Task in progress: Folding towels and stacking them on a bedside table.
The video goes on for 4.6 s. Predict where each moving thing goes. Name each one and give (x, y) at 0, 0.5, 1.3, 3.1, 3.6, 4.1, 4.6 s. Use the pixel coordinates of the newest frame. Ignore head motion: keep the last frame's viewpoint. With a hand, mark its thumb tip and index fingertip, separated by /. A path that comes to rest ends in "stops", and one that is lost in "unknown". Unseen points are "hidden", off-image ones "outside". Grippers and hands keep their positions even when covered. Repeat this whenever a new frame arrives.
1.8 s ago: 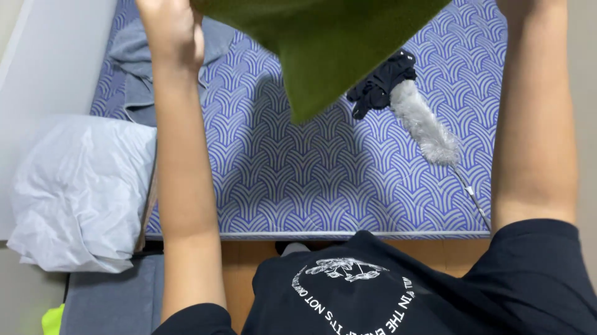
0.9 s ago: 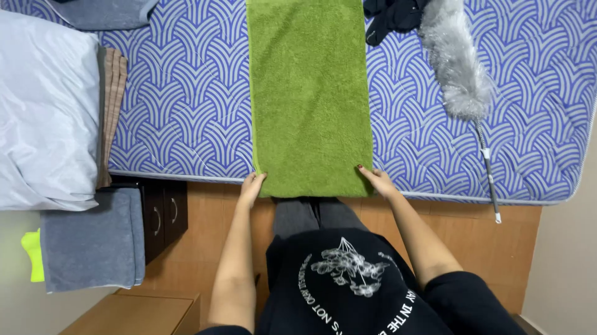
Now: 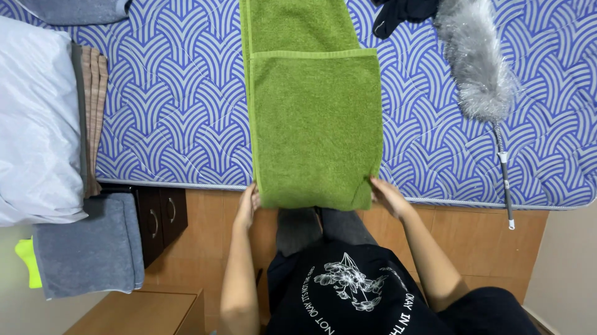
green towel: (314, 98) (317, 96) (320, 105) hidden (329, 93) (325, 117) (324, 118)
left hand: (252, 184)/(260, 185) (269, 132)/(259, 143) (270, 197)/(271, 192) unknown
right hand: (373, 180)/(367, 183) (376, 122)/(375, 129) (378, 194)/(374, 195) unknown

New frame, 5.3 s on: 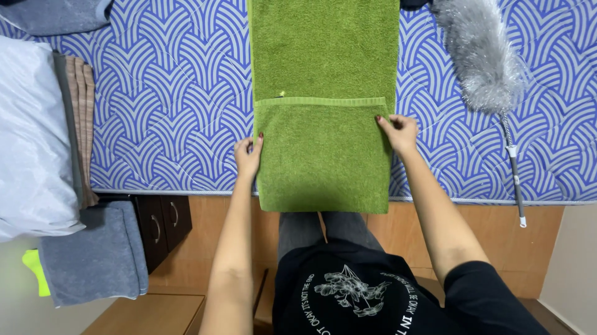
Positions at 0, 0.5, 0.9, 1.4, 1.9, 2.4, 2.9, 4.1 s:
green towel: (323, 98) (322, 88) (320, 89) (323, 141) (305, 89) (314, 79) (323, 88) (204, 334)
left hand: (261, 139)/(256, 142) (263, 104)/(259, 103) (253, 125)/(252, 115) (239, 262)/(242, 234) (225, 74)/(211, 50) (262, 121)/(247, 121) (272, 117)/(269, 115) (220, 319)/(213, 301)
right hand: (379, 120)/(385, 123) (378, 102)/(383, 99) (387, 118)/(394, 99) (425, 253)/(411, 230) (408, 72)/(414, 47) (375, 117)/(394, 108) (386, 119)/(384, 114) (265, 232)/(252, 211)

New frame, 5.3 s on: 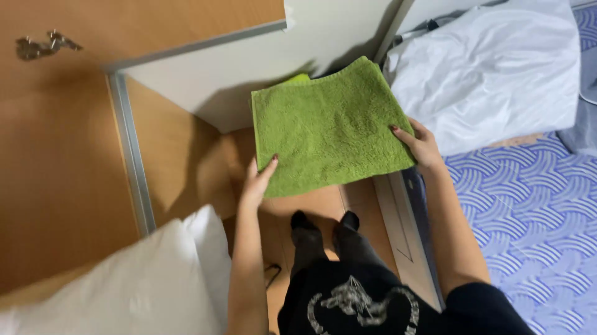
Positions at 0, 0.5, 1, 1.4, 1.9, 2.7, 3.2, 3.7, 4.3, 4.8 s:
green towel: (329, 130) (305, 92) (312, 77) (311, 73) (299, 75) (390, 107) stops
gray towel with white trim: (584, 112) (584, 112) (584, 112) (584, 112) (584, 112) (584, 112) (584, 112) outside outside (505, 207)
left hand: (276, 161)/(272, 151) (275, 154)/(271, 152) (271, 116)/(268, 114) (274, 131)/(258, 132) (268, 159)/(263, 155) (361, 171)/(364, 166) (462, 161)/(470, 153) (509, 106)/(526, 90) (530, 183)/(527, 169) (416, 274)/(429, 276)
right hand: (395, 133)/(394, 118) (370, 127)/(384, 123) (363, 99)/(375, 101) (358, 111)/(381, 100) (357, 130)/(373, 122) (410, 202)/(410, 199) (455, 180)/(474, 184) (453, 169)/(480, 182) (468, 183)/(478, 186) (436, 256)/(425, 257)

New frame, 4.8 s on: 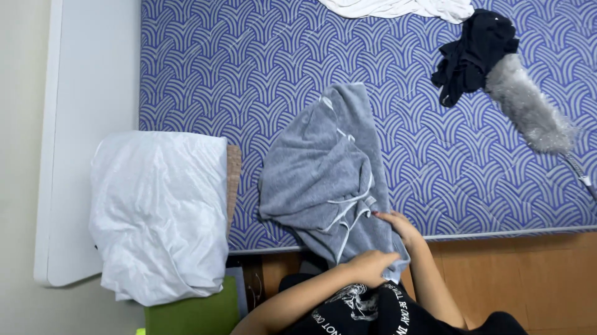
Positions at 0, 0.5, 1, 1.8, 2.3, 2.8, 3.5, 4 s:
gray towel with white trim: (326, 177) (367, 172) (425, 23) (386, 125) (377, 126) (383, 134) (401, 148) (395, 147)
left hand: (388, 279)/(392, 259) (354, 230)/(351, 198) (329, 98)/(344, 63) (327, 154)/(323, 158) (340, 232)/(339, 221) (357, 217)/(359, 212) (451, 277)/(453, 268) (434, 257)/(437, 247)
right hand: (380, 215)/(384, 212) (439, 119)/(430, 120) unknown

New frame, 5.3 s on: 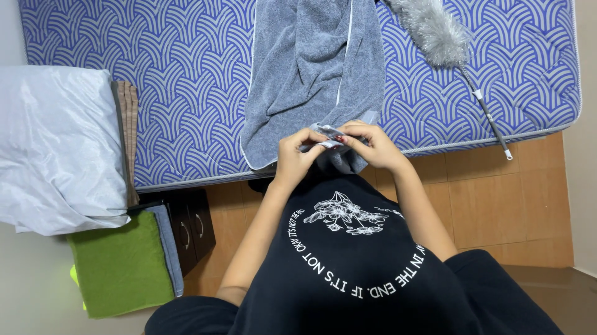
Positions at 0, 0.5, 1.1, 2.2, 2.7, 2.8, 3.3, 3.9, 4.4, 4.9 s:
gray towel with white trim: (315, 74) (318, 74) (314, 74) (307, 75) (321, 73) (335, 67) outside (323, 83) (326, 107) (333, 100)
left hand: (326, 145)/(323, 140) (318, 146)/(313, 142) (283, 139)/(278, 137) (248, 124)/(239, 124) (283, 131)/(280, 105) (267, 54)/(268, 60) (228, 32)/(235, 12) (273, 173)/(274, 165) (280, 172)/(274, 167) (287, 161)/(275, 157)
right hand: (343, 141)/(336, 136) (341, 147)/(336, 139) (351, 157)/(354, 151) (313, 182)/(310, 155) (407, 105)/(411, 107) (442, 31)/(448, 23) (495, 9)/outside (374, 182)/(369, 167) (375, 160)/(379, 160) (366, 191)/(373, 195)

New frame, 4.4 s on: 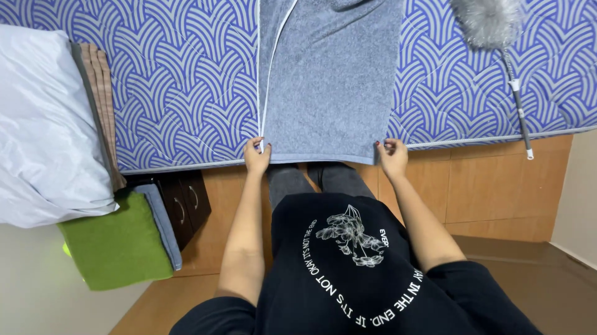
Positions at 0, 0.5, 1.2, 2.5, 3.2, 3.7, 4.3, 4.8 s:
gray towel with white trim: (329, 70) (338, 59) (345, 2) outside outside outside outside (270, 60)
left hand: (268, 144)/(261, 137) (277, 133)/(263, 127) (273, 131)/(274, 134) (263, 137)/(263, 135) (260, 143)/(265, 146) (224, 130)/(223, 129) (41, 74)/(36, 79) (158, 181)/(154, 177)
right hand: (379, 143)/(382, 143) (361, 170)/(368, 174) outside outside outside outside outside (348, 112)/(350, 106)

